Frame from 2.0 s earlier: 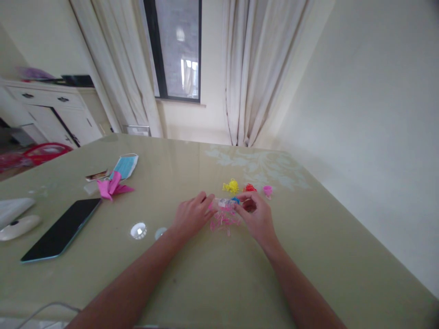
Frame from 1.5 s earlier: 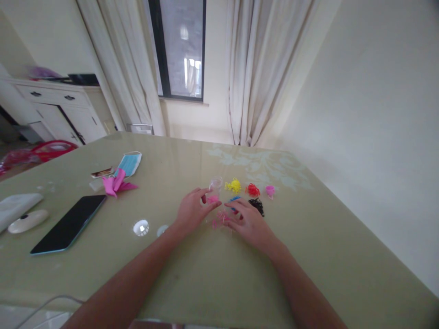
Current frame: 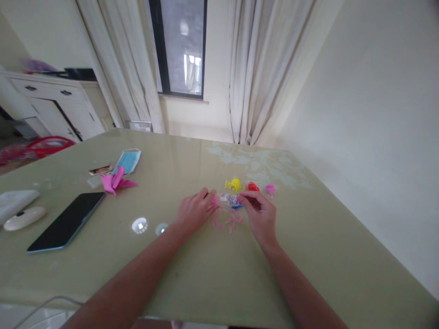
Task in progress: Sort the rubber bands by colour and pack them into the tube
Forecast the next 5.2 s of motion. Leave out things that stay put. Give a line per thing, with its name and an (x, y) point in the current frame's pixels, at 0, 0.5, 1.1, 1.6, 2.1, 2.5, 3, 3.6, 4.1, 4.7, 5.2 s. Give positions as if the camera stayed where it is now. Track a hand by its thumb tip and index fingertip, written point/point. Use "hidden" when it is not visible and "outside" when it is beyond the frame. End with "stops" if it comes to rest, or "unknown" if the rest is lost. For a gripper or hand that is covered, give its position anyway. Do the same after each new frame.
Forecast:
clear plastic tube: (222, 199) (222, 201) (222, 200) (222, 201) (222, 200) (213, 192) (214, 193) (214, 193) (215, 193) (213, 194) (221, 200)
pink rubber bands: (227, 222) (227, 222) (227, 222) (227, 222) (227, 222) (227, 222) (227, 222) (231, 222) (230, 222) (243, 203) (238, 201)
right hand: (239, 196)/(239, 195) (239, 197)/(239, 197) (239, 198)/(236, 198) (238, 200)/(238, 195) (238, 199)/(236, 200) (239, 216)/(237, 215) (236, 217)/(233, 216) (233, 221)/(231, 216) (229, 230)/(227, 222) (236, 204)/(235, 208) (235, 201)/(234, 202)

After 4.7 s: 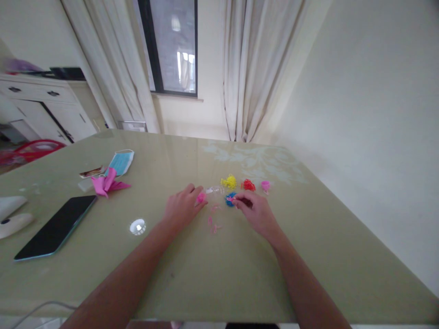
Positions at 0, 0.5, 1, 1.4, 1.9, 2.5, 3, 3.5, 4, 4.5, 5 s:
clear plastic tube: (209, 193) (217, 198) (217, 198) (217, 198) (218, 199) (206, 187) (206, 188) (213, 195) (215, 196) stops
pink rubber bands: (233, 200) (229, 200) (227, 198) (226, 198) (209, 201) (199, 192) (198, 193) (204, 196) (206, 199) stops
right hand: (232, 202)/(231, 205) (231, 198)/(230, 200) (232, 201)/(226, 198) (234, 203)/(226, 199) (234, 198)/(236, 191) (211, 226)/(210, 209) (218, 202)/(215, 206) (226, 196)/(223, 198) (230, 196)/(225, 197) (230, 196)/(232, 196) (231, 196)/(231, 198)

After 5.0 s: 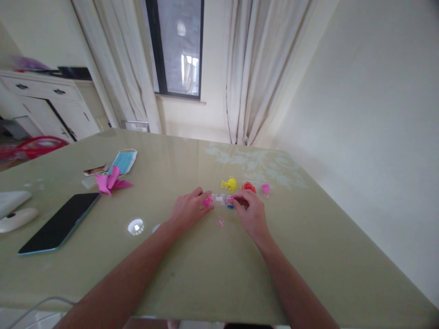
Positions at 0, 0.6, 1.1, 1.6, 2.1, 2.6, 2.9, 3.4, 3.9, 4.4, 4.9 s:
clear plastic tube: (217, 200) (218, 200) (211, 192) (212, 193) (217, 201) (215, 197) (242, 200) (253, 194) (239, 205) stops
pink rubber bands: (207, 202) (209, 202) (210, 198) (205, 197) (209, 202) (213, 201) (238, 207) (250, 204) (238, 217) stops
blue rubber bands: (230, 204) (230, 204) (230, 204) (230, 204) (230, 204) (230, 204) (230, 204) (242, 197) (231, 197) (226, 199) (224, 198)
left hand: (211, 204)/(210, 194) (213, 205)/(212, 196) (214, 201)/(208, 195) (209, 200)/(206, 192) (208, 204)/(209, 198) (218, 205)/(213, 198) (238, 204)/(232, 202) (229, 201)/(229, 202) (219, 192)/(217, 195) (218, 195)/(218, 197) (220, 191)/(219, 191)
right hand: (232, 198)/(231, 199) (231, 199)/(234, 195) (223, 217)/(224, 211) (226, 209)/(225, 212) (228, 204)/(225, 206) (237, 198)/(236, 189) (248, 192)/(245, 187) (253, 186)/(254, 183) (236, 197)/(240, 193) (235, 198)/(239, 194) (231, 201)/(237, 194)

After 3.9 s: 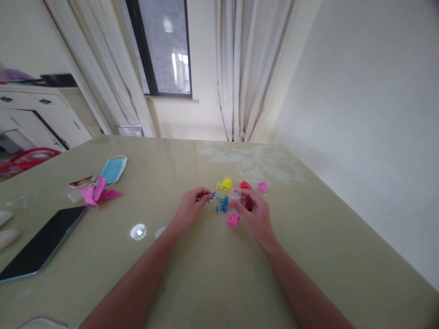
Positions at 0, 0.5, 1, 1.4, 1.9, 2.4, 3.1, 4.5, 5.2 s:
pink rubber bands: (234, 220) (233, 221) (234, 222) (243, 213) (241, 216) (239, 215) stops
left hand: (213, 194)/(212, 197) (213, 198)/(213, 199) (213, 194)/(213, 194) (216, 207)/(224, 201) (220, 204)/(225, 203) (218, 202)/(229, 200) (214, 211)/(213, 199) (220, 204)/(225, 202) (218, 206)/(230, 203)
right hand: (230, 199)/(235, 194) (229, 201)/(234, 195) (225, 204)/(231, 196) (224, 207)/(228, 196) (221, 210)/(225, 198) (221, 208)/(224, 198) (233, 199)/(236, 190) (220, 213)/(223, 199) (220, 211)/(223, 199)

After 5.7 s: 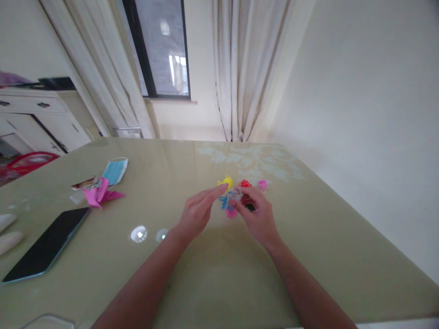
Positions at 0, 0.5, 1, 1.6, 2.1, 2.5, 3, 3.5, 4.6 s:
clear plastic tube: (233, 202) (231, 203) (229, 205) (248, 191) (241, 197) (234, 217) (236, 217) (233, 215) (233, 213)
pink rubber bands: (232, 213) (229, 214) (227, 216) (241, 200) (236, 208) (238, 231) (242, 231) (239, 229) (239, 227)
blue rubber bands: (225, 201) (225, 201) (225, 201) (228, 202) (227, 199) (217, 196) (219, 197) (223, 200) (225, 199)
left hand: (213, 199)/(229, 188) (220, 201)/(234, 193) (223, 199)/(228, 198) (228, 210)/(231, 199) (221, 197)/(223, 201) (216, 191)/(214, 193) (216, 192)/(217, 191) (222, 198)/(220, 197) (219, 197)/(227, 196)
right hand: (229, 201)/(232, 191) (226, 203)/(230, 194) (225, 206)/(227, 195) (251, 186)/(253, 178) (244, 190)/(245, 184) (231, 198)/(224, 196) (226, 202)/(223, 198) (223, 207)/(221, 199) (225, 204)/(223, 195)

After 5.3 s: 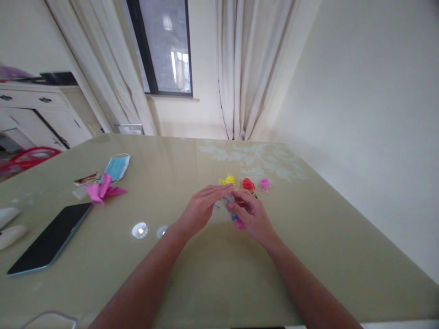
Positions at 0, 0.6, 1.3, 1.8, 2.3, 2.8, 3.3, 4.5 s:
clear plastic tube: (235, 211) (241, 198) (242, 199) (239, 209) (236, 209) (235, 210) (242, 203) (249, 200)
pink rubber bands: (240, 225) (237, 210) (239, 212) (238, 221) (242, 225) (240, 225) (244, 218) (249, 214)
blue rubber bands: (235, 218) (237, 202) (237, 202) (238, 212) (238, 219) (238, 220) (241, 208) (248, 205)
left hand: (215, 198)/(236, 190) (208, 193)/(212, 192) (223, 199)/(226, 200) (216, 193)/(216, 196) (222, 198)/(227, 200) (220, 198)/(230, 196) (219, 194)/(222, 193) (229, 209)/(234, 204)
right hand: (227, 203)/(225, 193) (243, 194)/(243, 180) (244, 189)/(245, 179) (237, 194)/(237, 187) (224, 208)/(226, 193) (224, 208)/(226, 193) (239, 196)/(239, 184) (246, 190)/(247, 181)

